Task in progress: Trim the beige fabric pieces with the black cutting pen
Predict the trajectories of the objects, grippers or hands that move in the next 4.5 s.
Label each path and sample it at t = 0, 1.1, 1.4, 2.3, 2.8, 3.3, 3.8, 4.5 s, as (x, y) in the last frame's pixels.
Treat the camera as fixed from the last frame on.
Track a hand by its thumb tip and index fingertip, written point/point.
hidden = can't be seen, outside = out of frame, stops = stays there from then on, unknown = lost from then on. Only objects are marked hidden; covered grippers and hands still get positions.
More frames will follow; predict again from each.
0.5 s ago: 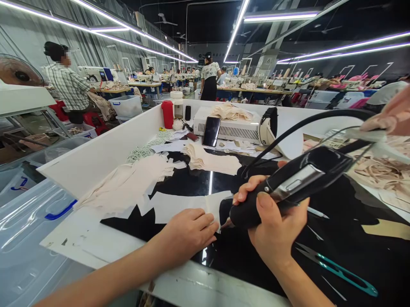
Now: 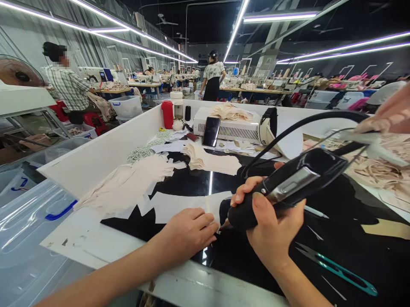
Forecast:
black cutting pen: (290, 188) (320, 181) (322, 181) (327, 182) (331, 181) (336, 186) (330, 190) (328, 189)
beige fabric piece: (189, 206) (184, 214) stops
left hand: (216, 237)/(219, 227) (234, 243)/(237, 237) (236, 246)/(239, 232) (229, 244)/(236, 226) (229, 244)/(235, 225) (229, 244)/(235, 224) (229, 240)/(236, 229) (228, 240)/(230, 232)
right hand: (251, 191)/(273, 177) (282, 183)/(300, 178) (282, 185)/(303, 180) (285, 184)/(306, 179) (289, 183)/(310, 177) (291, 188)/(311, 183) (284, 190)/(309, 185) (286, 190)/(307, 186)

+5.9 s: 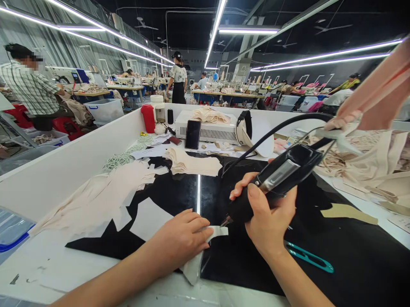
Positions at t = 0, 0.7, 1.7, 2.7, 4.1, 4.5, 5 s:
black cutting pen: (277, 181) (288, 186) (302, 204) (299, 196) (263, 196) (265, 198) (256, 189)
beige fabric piece: (165, 219) (166, 218) (172, 220) (176, 223) stops
left hand: (210, 243)/(214, 235) (208, 244)/(213, 234) (192, 242)/(206, 241) (217, 276)/(215, 243) (209, 277)/(215, 251) (203, 275)/(209, 251) (202, 276)/(210, 252)
right hand: (247, 182)/(264, 178) (251, 187)/(268, 179) (254, 203)/(283, 193) (255, 193)/(279, 193) (225, 198)/(250, 187) (227, 203)/(253, 188) (223, 192)/(241, 189)

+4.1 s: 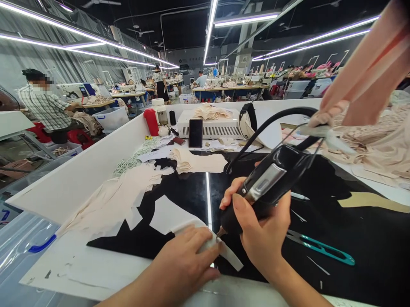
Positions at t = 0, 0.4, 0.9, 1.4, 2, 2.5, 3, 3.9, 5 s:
black cutting pen: (266, 188) (268, 189) (258, 182) (254, 180) (288, 171) (305, 198) (299, 200) (302, 199) (278, 187)
beige fabric piece: (183, 220) (183, 219) (184, 219) (184, 219) (195, 223) (202, 223) (196, 226) stops
left hand: (221, 272)/(224, 247) (214, 270)/(219, 247) (214, 271)/(219, 247) (216, 271)/(220, 248) (181, 241)/(199, 235) (195, 240)/(200, 240) (207, 251)/(207, 263) (218, 258)/(222, 249) (220, 264)/(223, 251)
right hand: (228, 192)/(253, 180) (229, 197)/(255, 181) (225, 187)/(244, 183) (223, 185)/(240, 182) (248, 178)/(263, 168) (259, 206)/(276, 176) (255, 208)/(272, 178) (256, 208)/(273, 177) (243, 191)/(262, 169)

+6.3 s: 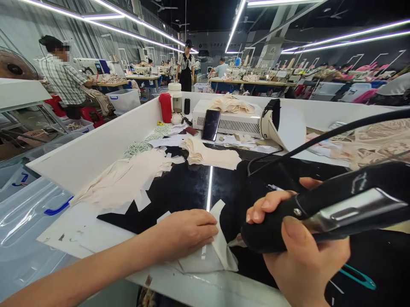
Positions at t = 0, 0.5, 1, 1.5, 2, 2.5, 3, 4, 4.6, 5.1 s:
black cutting pen: (336, 211) (338, 210) (328, 211) (311, 198) (302, 189) (314, 199) (317, 201) (298, 184) (291, 175) (348, 168)
beige fabric piece: (210, 249) (214, 243) (213, 239) (214, 237) (214, 236) (207, 261) (203, 255) (205, 257) (207, 257) (204, 252)
left hand: (215, 239)/(218, 235) (216, 268)/(225, 243) (215, 267)/(225, 243) (217, 268)/(224, 245) (219, 270)/(225, 246) (223, 240)/(222, 232) (211, 232)/(219, 229) (212, 258)/(221, 239) (210, 254)/(220, 238) (220, 231)/(221, 230)
right hand: (279, 209)/(303, 183) (276, 206)/(300, 182) (278, 207)/(303, 183) (269, 195)/(297, 172) (258, 185)/(287, 167) (267, 195)/(293, 175) (267, 197)/(293, 176) (258, 180)/(285, 165) (250, 175)/(273, 169) (280, 179)/(299, 163)

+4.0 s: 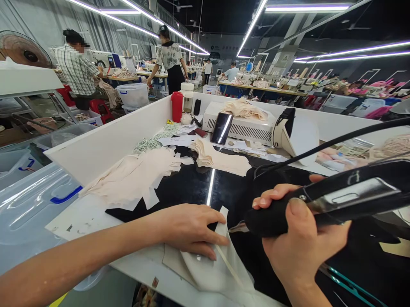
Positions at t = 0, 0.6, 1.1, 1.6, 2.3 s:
black cutting pen: (336, 201) (329, 191) (394, 190) outside outside
beige fabric piece: (211, 263) (213, 263) (212, 257) (205, 251) (207, 253)
teal thread snips: (347, 284) (347, 284) (347, 284) (347, 284) (372, 296)
left hand: (219, 264)/(228, 245) (217, 260)/(227, 244) (229, 237)/(230, 237) (222, 237)/(219, 238) (228, 245)/(225, 239)
right hand: (282, 191)/(313, 178) (273, 184)/(297, 181) (304, 192)/(324, 177) (329, 280)/(325, 247) (349, 294)/(345, 293)

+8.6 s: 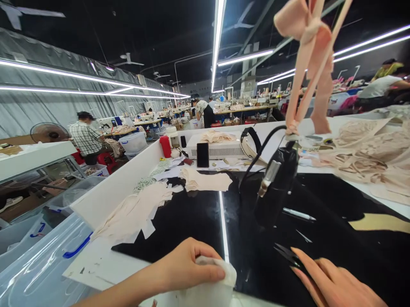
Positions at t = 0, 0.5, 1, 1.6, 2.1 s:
beige fabric piece: (208, 288) (210, 247) (196, 214) (205, 180) (208, 182)
left hand: (226, 277)/(224, 277) (212, 248)/(214, 245) (181, 203)/(183, 206) (190, 180)/(193, 181) (192, 175)/(191, 177)

